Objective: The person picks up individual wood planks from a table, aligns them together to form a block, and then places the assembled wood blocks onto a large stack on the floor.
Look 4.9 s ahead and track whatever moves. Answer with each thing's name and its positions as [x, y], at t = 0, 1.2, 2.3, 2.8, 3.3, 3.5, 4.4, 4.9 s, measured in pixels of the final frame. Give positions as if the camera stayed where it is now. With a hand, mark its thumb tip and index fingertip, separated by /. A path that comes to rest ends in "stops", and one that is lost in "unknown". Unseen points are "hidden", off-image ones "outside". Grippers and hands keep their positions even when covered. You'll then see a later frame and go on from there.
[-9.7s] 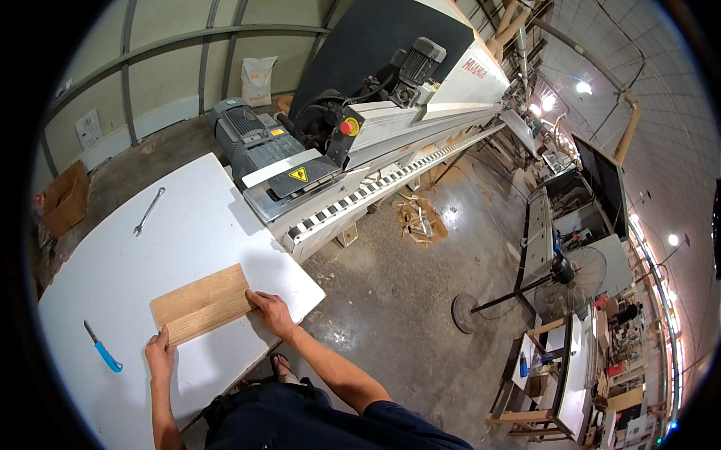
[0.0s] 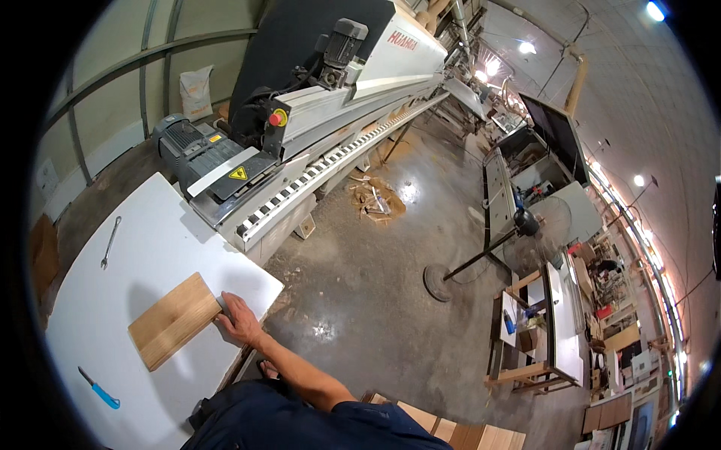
right hand: [224, 316]/[226, 292] [235, 343]/[238, 321] [279, 397]/[280, 394] [275, 399]/[275, 394] [339, 423]/[336, 420] [346, 427]/[339, 424] [372, 448]/[359, 441] [370, 448]/[357, 442]

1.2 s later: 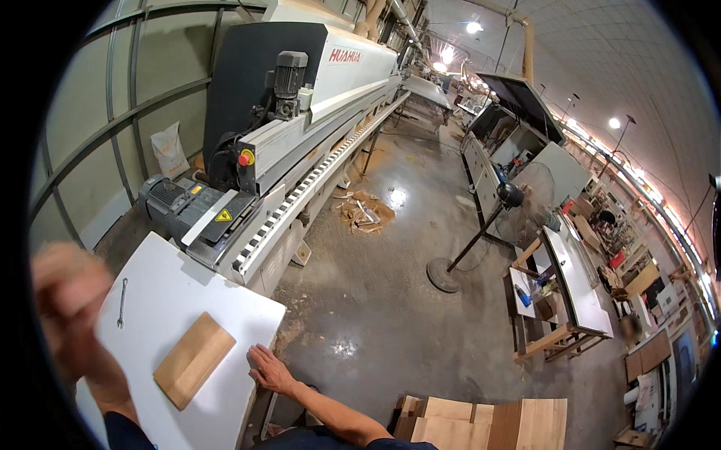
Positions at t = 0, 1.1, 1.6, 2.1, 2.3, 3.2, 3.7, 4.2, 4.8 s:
left hand: [121, 294]/[137, 254] [406, 419]/[403, 414] [391, 422]/[386, 412] outside outside outside outside outside outside
right hand: [260, 369]/[259, 349] [313, 416]/[313, 413] [310, 419]/[309, 415] [376, 431]/[374, 428] [383, 432]/[377, 432] [409, 446]/[396, 442] [406, 446]/[393, 443] [389, 437]/[387, 436] [385, 439]/[386, 441]

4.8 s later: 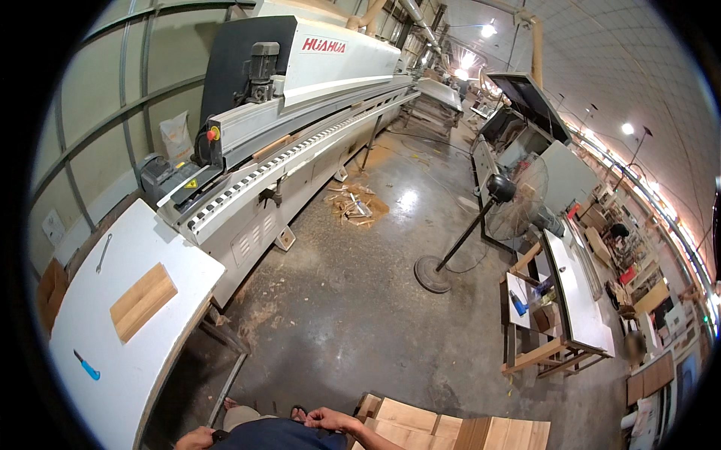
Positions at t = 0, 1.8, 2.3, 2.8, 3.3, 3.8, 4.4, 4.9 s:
light wood plank: [270, 147] [270, 147] [270, 147] [161, 210] [103, 236] [86, 253] [94, 265] [92, 264]
left hand: [221, 447]/[226, 447] outside [152, 370]/[146, 360] [135, 336]/[128, 329] [145, 288]/[148, 290] [123, 326]/[125, 321] [132, 337]/[132, 337] [130, 335]/[131, 334]
right hand: [305, 425]/[309, 428] [285, 415]/[288, 417] [202, 310]/[204, 310] [177, 229]/[178, 236] [151, 290]/[151, 294] [172, 287]/[171, 296] [184, 293]/[188, 292] [172, 276]/[180, 276]

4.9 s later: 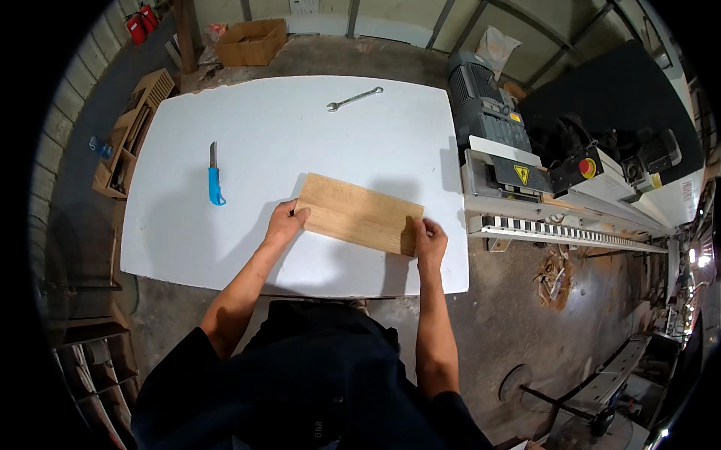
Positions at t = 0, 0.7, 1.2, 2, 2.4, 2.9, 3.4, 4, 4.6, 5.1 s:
stack of wood planks: [358, 225] [361, 223] [358, 218] [332, 254] [332, 254] [332, 254] [347, 230] [328, 218] [315, 216] [319, 183]
light wood plank: [360, 213] [362, 214] [359, 214] [328, 254] [328, 254] [328, 254] hidden hidden hidden hidden
light wood plank: hidden [513, 184] [485, 172] [424, 201] [382, 199] [358, 205] [360, 219] hidden hidden hidden
left hand: [308, 211]/[310, 207] [308, 210]/[310, 205] [306, 211]/[308, 206] [370, 220]/[375, 216] [320, 184]/[329, 181] [306, 176]/[313, 174] [316, 194]/[313, 192] [306, 210]/[298, 182] [307, 224]/[287, 190] [307, 213]/[290, 182]
right hand: [417, 220]/[421, 222] [425, 214]/[420, 219] [462, 186]/[453, 188] [381, 249]/[372, 248] [466, 221]/[465, 210] [438, 235]/[442, 224] [409, 225]/[412, 228] [410, 233]/[428, 207] [409, 242]/[426, 219] [410, 234]/[426, 213]

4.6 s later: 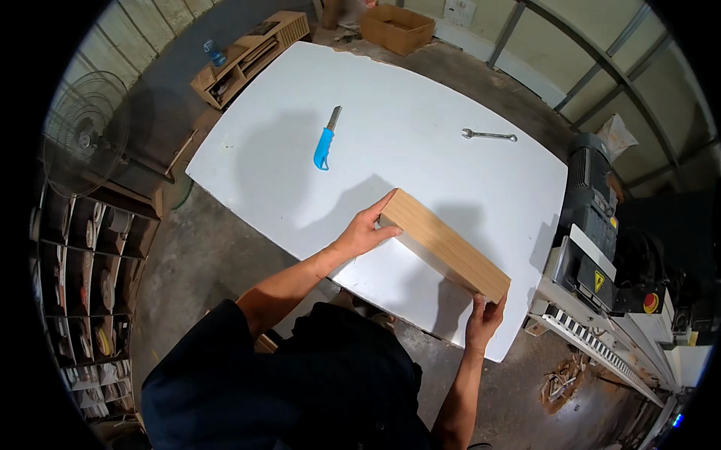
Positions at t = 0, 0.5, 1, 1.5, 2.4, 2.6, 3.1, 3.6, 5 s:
stack of wood planks: [444, 247] [459, 216] [455, 206] [454, 202] hidden hidden [60, 310] [124, 281] [356, 272]
left hand: [399, 232]/[395, 190] [405, 222]/[402, 185] [406, 225]/[404, 186] [403, 222]/[401, 180] [351, 201]/[310, 104] [356, 205]/[322, 107] [350, 203]/[323, 118] [349, 210]/[325, 137] [356, 263]/[349, 222]
right hand: [478, 294]/[503, 281] [484, 287]/[505, 275] [485, 290]/[506, 278] [494, 285]/[516, 269] [552, 253]/[575, 224] [550, 261]/[573, 229] [546, 274]/[573, 237] [528, 272]/[564, 241] [453, 303]/[484, 278]

